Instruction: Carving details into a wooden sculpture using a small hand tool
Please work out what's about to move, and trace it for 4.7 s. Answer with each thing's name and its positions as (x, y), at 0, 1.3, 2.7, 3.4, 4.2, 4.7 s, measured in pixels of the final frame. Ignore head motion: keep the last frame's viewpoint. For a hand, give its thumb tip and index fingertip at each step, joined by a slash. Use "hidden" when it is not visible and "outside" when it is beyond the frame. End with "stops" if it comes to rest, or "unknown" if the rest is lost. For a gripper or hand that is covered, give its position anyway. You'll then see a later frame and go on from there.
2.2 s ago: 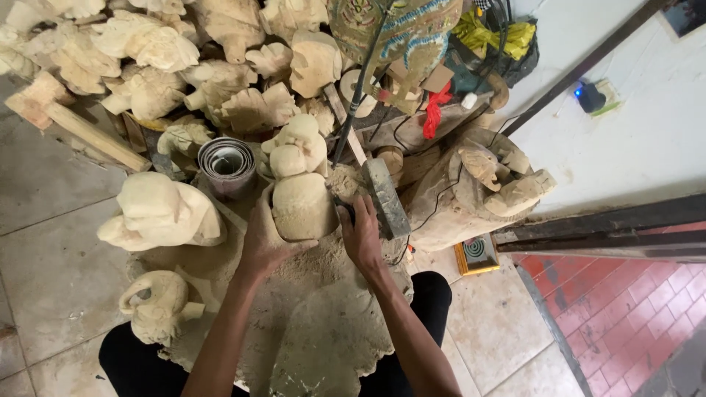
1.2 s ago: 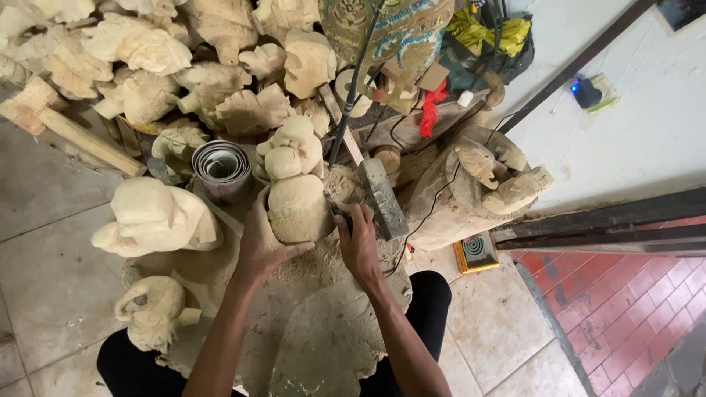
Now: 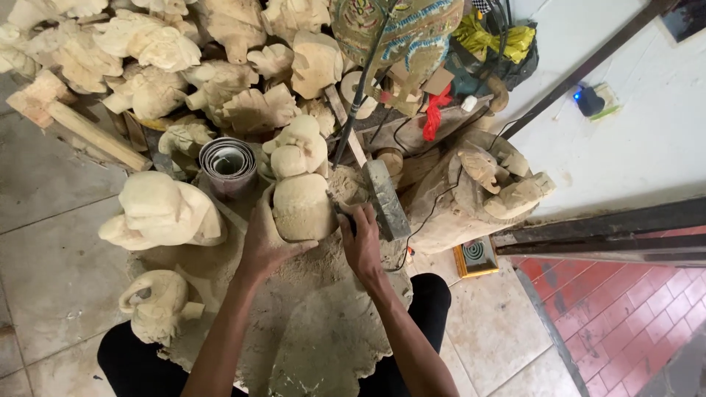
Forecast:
small black rotary carving tool: (343, 213) (345, 213) (363, 198) (343, 210) stops
right hand: (342, 212)/(341, 211) (343, 208)/(342, 208) (353, 204)/(358, 191) (342, 213)/(340, 198) (346, 214)/(341, 208) (346, 214)/(339, 205)

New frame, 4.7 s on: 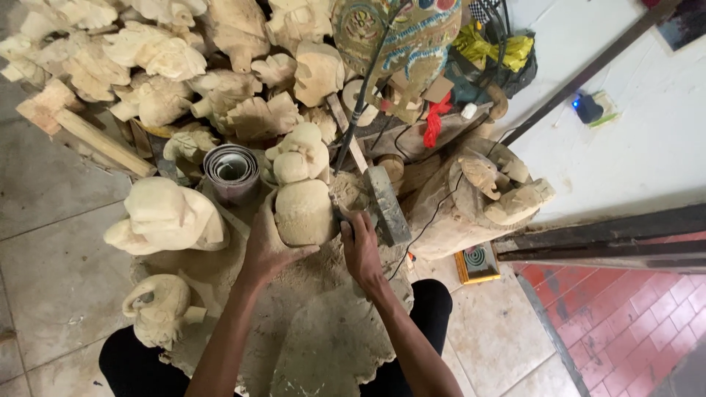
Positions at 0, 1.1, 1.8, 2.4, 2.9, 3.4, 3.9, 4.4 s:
small black rotary carving tool: (343, 217) (331, 228) (328, 222) (326, 220) (319, 208) stops
left hand: (321, 251)/(275, 190) (321, 249)/(273, 190) (302, 249)/(271, 195) (297, 256)/(273, 202) stops
right hand: (347, 220)/(340, 211) (330, 228)/(326, 220) (326, 230)/(321, 217) (323, 226)/(319, 219) (318, 212)/(313, 209) (318, 217)/(314, 220) stops

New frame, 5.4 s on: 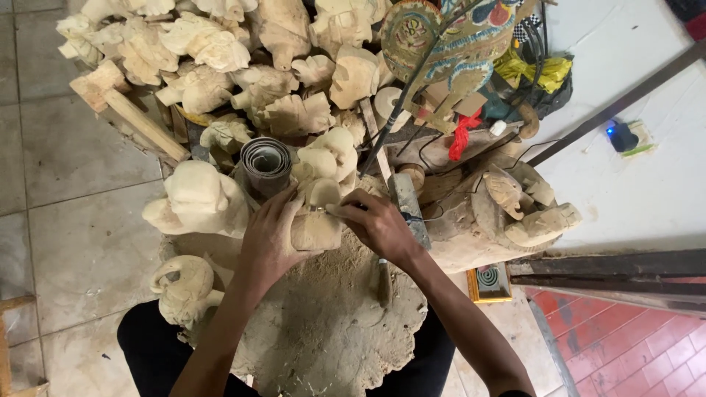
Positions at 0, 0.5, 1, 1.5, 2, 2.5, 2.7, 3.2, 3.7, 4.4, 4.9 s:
small black rotary carving tool: (349, 206) (350, 200) (345, 209) (348, 196) (348, 190) (352, 207) (352, 194) (349, 226) (352, 200) (354, 213) (351, 221)
right hand: (341, 217)/(334, 221) (344, 211)/(337, 212) (339, 221)/(334, 221) (341, 208)/(340, 212) (346, 201)/(342, 203) (343, 213)/(337, 216) (344, 201)/(341, 200) (341, 228)/(335, 227) (344, 205)/(342, 204) (345, 215)/(339, 216) (345, 226)/(338, 228)

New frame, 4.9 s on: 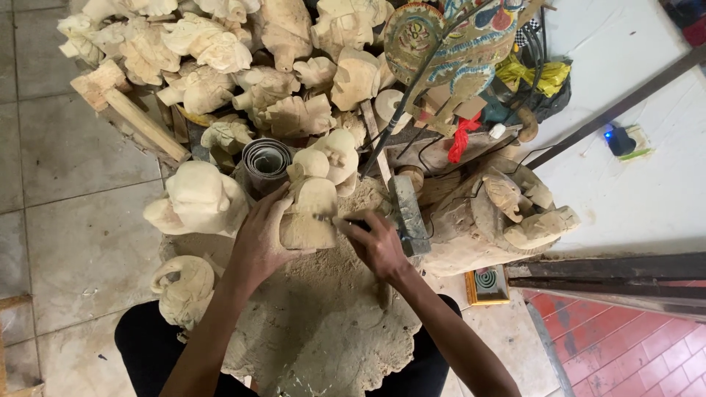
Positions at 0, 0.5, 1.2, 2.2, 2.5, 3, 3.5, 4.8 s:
small black rotary carving tool: (352, 223) (348, 203) (345, 201) (341, 214) (341, 210) (338, 215) (336, 212) (347, 218)
right hand: (346, 227)/(339, 230) (343, 207)/(334, 207) (341, 208)/(331, 207) (338, 218)/(329, 218) (338, 216)/(331, 217) (334, 218)/(326, 219) (333, 215)/(327, 217) (339, 223)/(335, 223)

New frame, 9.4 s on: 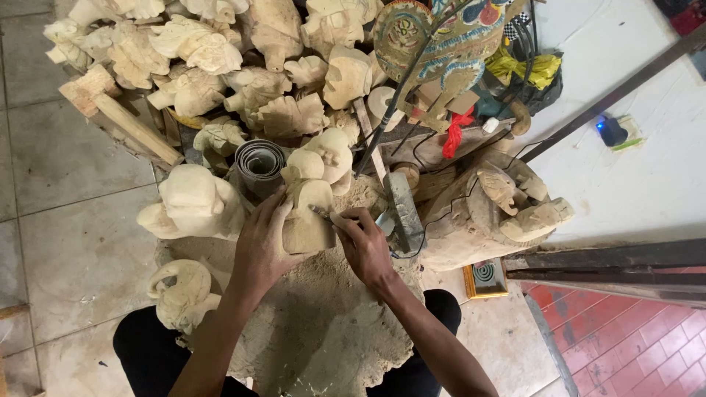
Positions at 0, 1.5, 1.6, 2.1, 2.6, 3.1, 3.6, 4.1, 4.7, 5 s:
right hand: (335, 226)/(333, 224) (341, 230)/(339, 231) (340, 234)/(337, 236) (347, 214)/(343, 211) (339, 225)/(335, 225) (338, 228)/(336, 228) (343, 225)/(339, 227) (338, 235)/(336, 237) (346, 229)/(342, 230) (345, 227)/(341, 226)

